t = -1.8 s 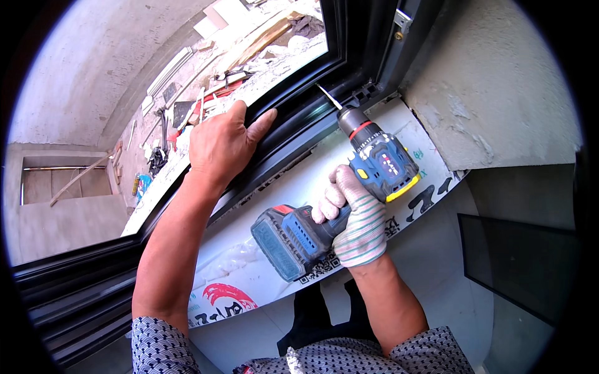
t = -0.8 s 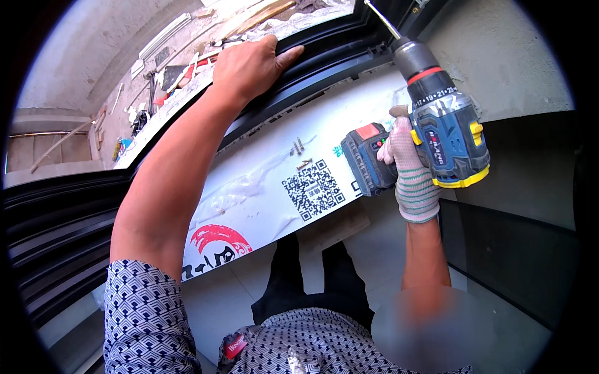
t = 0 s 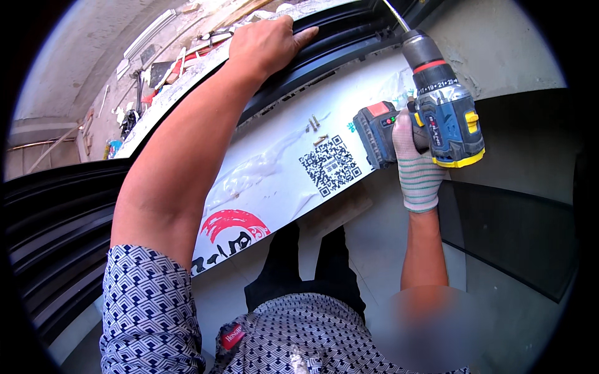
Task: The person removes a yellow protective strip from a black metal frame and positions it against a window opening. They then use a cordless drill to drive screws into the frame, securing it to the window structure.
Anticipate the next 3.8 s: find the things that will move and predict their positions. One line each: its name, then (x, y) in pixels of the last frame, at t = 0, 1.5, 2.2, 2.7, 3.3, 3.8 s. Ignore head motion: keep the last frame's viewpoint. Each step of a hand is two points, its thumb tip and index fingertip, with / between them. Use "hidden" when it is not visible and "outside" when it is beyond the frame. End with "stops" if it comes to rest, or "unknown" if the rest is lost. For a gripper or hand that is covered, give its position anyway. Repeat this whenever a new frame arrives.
small brass screw: (319, 141) (305, 134) outside outside stops
right hand: (397, 122)/(411, 108) (319, 149)/(324, 140) outside outside outside/(379, 1) outside

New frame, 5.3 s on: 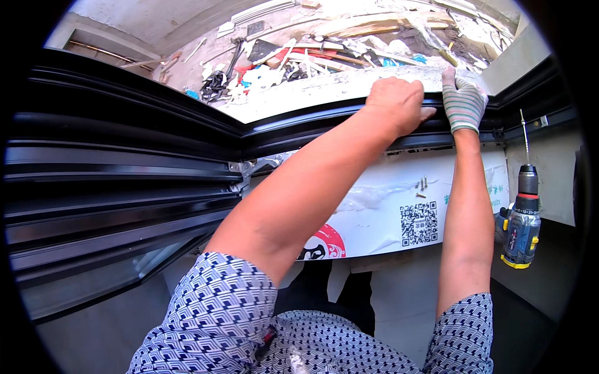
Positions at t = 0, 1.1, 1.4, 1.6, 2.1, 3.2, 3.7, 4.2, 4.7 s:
blue and yellow cordless drill: (518, 236) (518, 236) (518, 236) (518, 236) (518, 236) (518, 236) (517, 226) (527, 249) (465, 319)
small brass screw: (521, 114) (521, 114) (521, 114) (521, 114) (521, 114) (521, 114) (519, 120) (522, 193) (508, 258)
left hand: (432, 113)/(407, 100) (278, 126)/(276, 106) (278, 127)/(278, 107) (281, 127)/(280, 104) (264, 127)/(263, 112) (265, 131)/(265, 109) (261, 130)/(262, 111) (254, 126)/(250, 111) (256, 131)/(256, 113)
right hand: (445, 67)/(451, 80) (444, 66)/(449, 73) (448, 68)/(451, 66) (449, 69)/(453, 69) (447, 69)/(453, 74) (420, 142)/(427, 139) (491, 217)/(509, 211) (507, 230)/(505, 219) (453, 307)/(460, 289)

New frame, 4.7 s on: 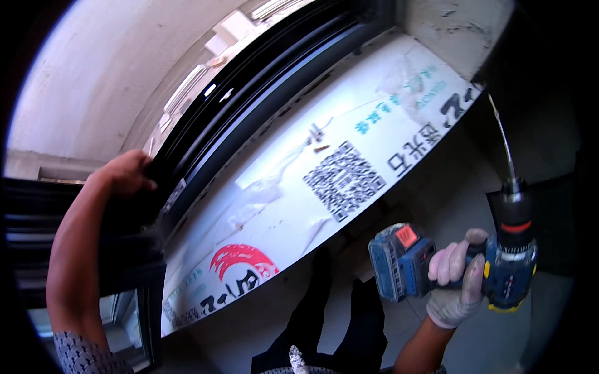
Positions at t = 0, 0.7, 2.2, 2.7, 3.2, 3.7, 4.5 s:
blue and yellow cordless drill: (504, 271) (431, 295) (402, 296) (404, 294) (366, 301) (245, 264) (217, 220)
small brass screw: (491, 101) (372, 167) (336, 185) (302, 175) (262, 164) (176, 161) (165, 137)
left hand: (155, 188)/(154, 175) (157, 185)/(157, 172) (156, 188)/(154, 174) (158, 184)/(157, 166) (160, 181)/(154, 166) (163, 181)/(153, 169) (165, 178)/(164, 163)
right hand: (476, 261)/(474, 227) (401, 296)/(394, 267) (368, 298)/(350, 277) (369, 301)/(358, 274) (338, 302)/(319, 277) (229, 265)/(222, 251) (246, 199)/(218, 165)

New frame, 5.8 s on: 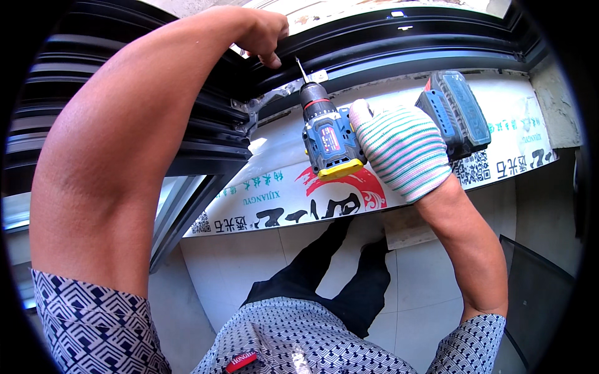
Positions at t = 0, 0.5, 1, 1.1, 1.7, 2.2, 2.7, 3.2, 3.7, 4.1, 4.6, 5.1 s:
blue and yellow cordless drill: (335, 142) (327, 144) (324, 145) (324, 144) (324, 145) (323, 146) (321, 145) stops
right hand: (369, 128)/(364, 104) (360, 139)/(360, 112) (344, 158)/(354, 122) (343, 159)/(353, 123) (354, 144)/(350, 114) (344, 156)/(351, 121) (343, 160)/(349, 122) (345, 151)/(349, 120) (343, 158)/(347, 122) stops

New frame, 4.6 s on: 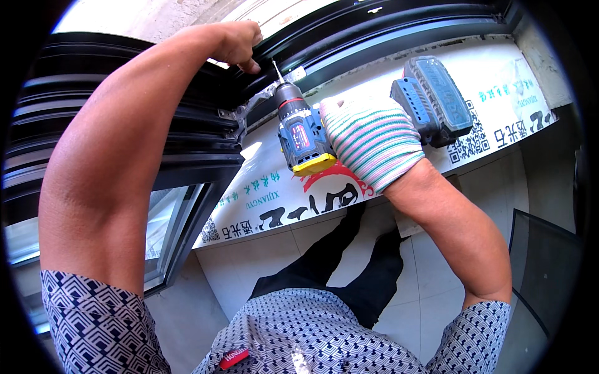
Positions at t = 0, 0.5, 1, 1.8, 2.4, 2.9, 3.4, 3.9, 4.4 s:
blue and yellow cordless drill: (308, 138) (308, 138) (307, 137) (302, 129) (362, 133) hidden hidden (551, 78) (535, 67)
left hand: (256, 69)/(249, 52) (256, 69)/(250, 52) (255, 71)/(247, 54) (254, 72)/(248, 53) (256, 72)/(255, 55) (252, 74)/(248, 58) (249, 75)/(246, 61) (264, 64)/(253, 50) (296, 42)/(278, 26)
right hand: (332, 149)/(331, 114) (333, 150)/(332, 115) (332, 150)/(331, 114) (330, 132)/(333, 106) (391, 121)/(391, 84) (535, 69)/(540, 64) (532, 69)/(532, 67) (525, 64)/(526, 62) (513, 61)/(518, 55)

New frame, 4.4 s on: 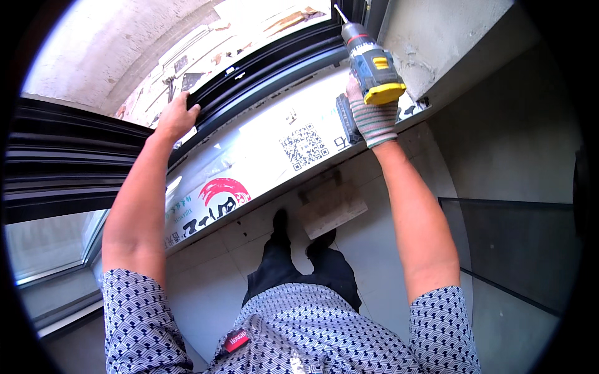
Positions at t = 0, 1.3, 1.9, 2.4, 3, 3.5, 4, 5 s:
blue and yellow cordless drill: (373, 75) (389, 101) (370, 105) (365, 106) (366, 100) (362, 80) (356, 73) (374, 78)
bunch of small screws: (291, 116) (291, 116) hidden hidden (294, 104) (262, 144) (249, 156) (256, 128)
left hand: (196, 106)/(187, 94) (267, 80)/(262, 78) (291, 118)/(282, 120) (292, 108)/(285, 111) (292, 97)/(289, 102) (260, 140)/(260, 139) (250, 153)/(252, 155) (248, 127)/(253, 126)
right hand: (345, 80)/(357, 72) (357, 98)/(361, 92) (343, 105)/(352, 91) (344, 105)/(349, 96) (344, 98)/(348, 91) (340, 90)/(346, 82) (335, 88)/(345, 75) (340, 94)/(355, 75)

